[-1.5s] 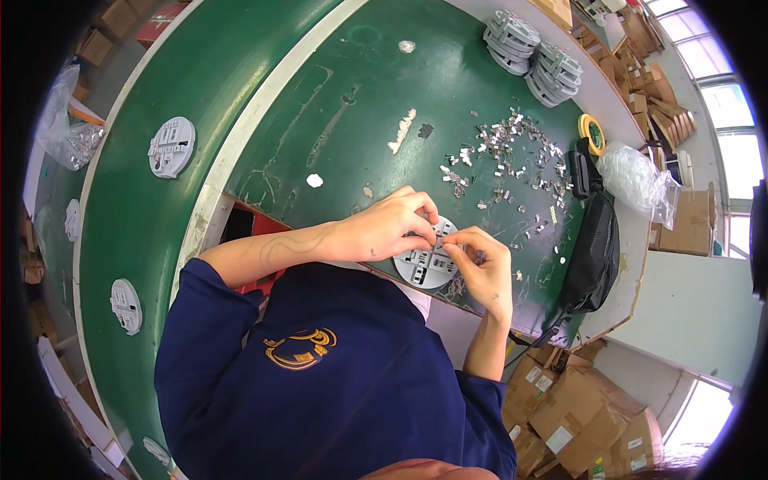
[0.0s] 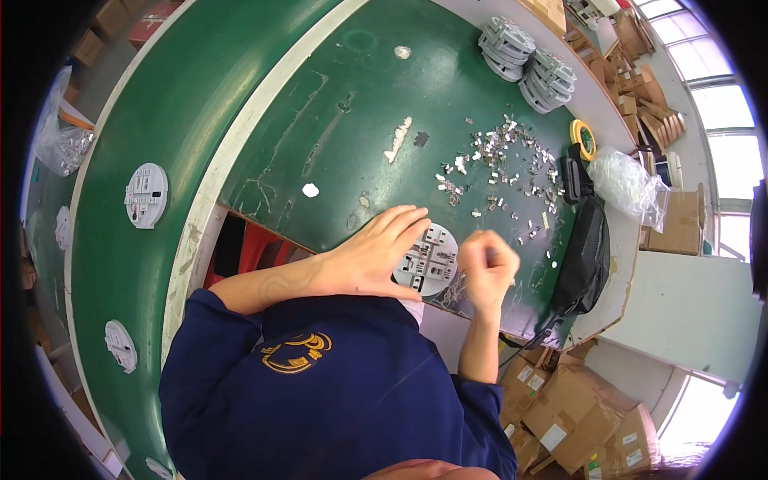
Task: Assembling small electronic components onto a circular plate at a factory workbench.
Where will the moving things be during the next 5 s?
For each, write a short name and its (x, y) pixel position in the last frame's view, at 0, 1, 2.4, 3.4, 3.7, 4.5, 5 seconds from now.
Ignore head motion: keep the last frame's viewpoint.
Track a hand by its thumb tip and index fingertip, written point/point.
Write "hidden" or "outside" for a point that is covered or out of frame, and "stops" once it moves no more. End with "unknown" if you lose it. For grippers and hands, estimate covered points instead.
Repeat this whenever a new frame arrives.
round grey plastic plate: (425, 259) (425, 259) (425, 259) (425, 259) (425, 259) (425, 259) (379, 200)
left hand: (417, 286)/(428, 227) (411, 290)/(429, 217) (423, 255)/(428, 246) (414, 246)/(416, 239) (415, 247)/(416, 241) (413, 279)/(429, 219) unknown
right hand: (467, 237)/(465, 259) (489, 209)/(486, 218) (436, 258)/(439, 253) (434, 249)/(434, 242) (431, 249)/(431, 242) (499, 242)/(481, 271) (473, 238)/(454, 269)

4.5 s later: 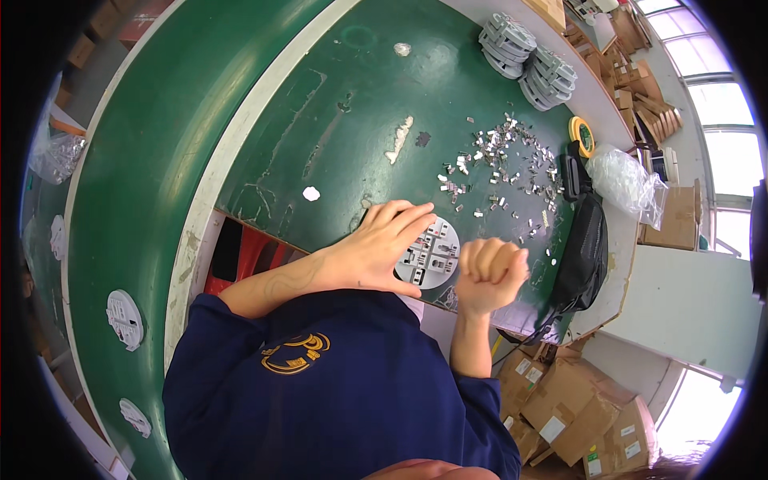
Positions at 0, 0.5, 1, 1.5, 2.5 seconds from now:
round grey plastic plate: (426, 252) (379, 196) (318, 126) (194, 69) (194, 69)
right hand: (502, 245)/(484, 274) (476, 241)/(457, 271) (530, 253)/(509, 280) (518, 236)/(502, 265) (474, 220)/(477, 231)

